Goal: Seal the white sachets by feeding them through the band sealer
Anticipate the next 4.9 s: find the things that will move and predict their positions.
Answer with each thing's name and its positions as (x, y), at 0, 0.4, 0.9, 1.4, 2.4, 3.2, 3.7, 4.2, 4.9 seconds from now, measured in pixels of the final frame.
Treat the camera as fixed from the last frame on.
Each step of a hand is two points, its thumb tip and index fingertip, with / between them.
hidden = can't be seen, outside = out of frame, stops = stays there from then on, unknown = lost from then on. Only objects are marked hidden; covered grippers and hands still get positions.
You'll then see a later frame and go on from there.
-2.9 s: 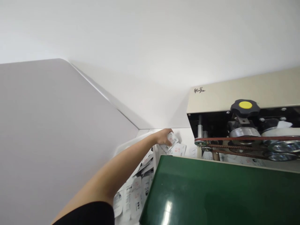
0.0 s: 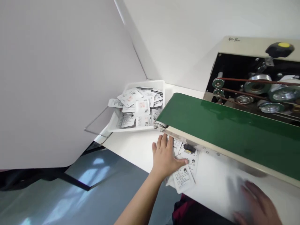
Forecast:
bunch of white sachets: (183, 173) (182, 170) (179, 163) (164, 164) (147, 182) (127, 100) hidden hidden hidden
small bunch of white sachets: hidden hidden hidden (176, 144) (176, 144) (176, 144) (176, 144) (184, 145) hidden
left hand: (187, 158)/(172, 135) (185, 154)/(176, 140) (173, 161)/(175, 157) (159, 164)/(142, 163) (147, 181)/(144, 175) (131, 99)/(125, 92) (174, 153)/(175, 143) (186, 149)/(186, 131) (183, 141)/(184, 137)
right hand: (227, 204)/(231, 181) (180, 178)/(191, 152) (181, 179)/(186, 159) (173, 184)/(170, 160) (162, 201)/(150, 184) (148, 186)/(142, 176) (163, 182)/(162, 170) (166, 183)/(162, 174) (166, 185)/(161, 176)

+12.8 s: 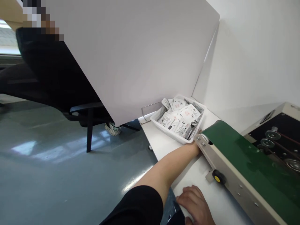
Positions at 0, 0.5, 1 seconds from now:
right hand: (187, 217)/(176, 201) (177, 201)/(176, 204) (178, 206)/(173, 206)

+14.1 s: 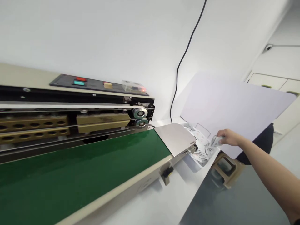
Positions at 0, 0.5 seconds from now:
stack of white sachets: (216, 141) (193, 218)
right hand: (220, 142)/(219, 142) (202, 219)/(198, 218)

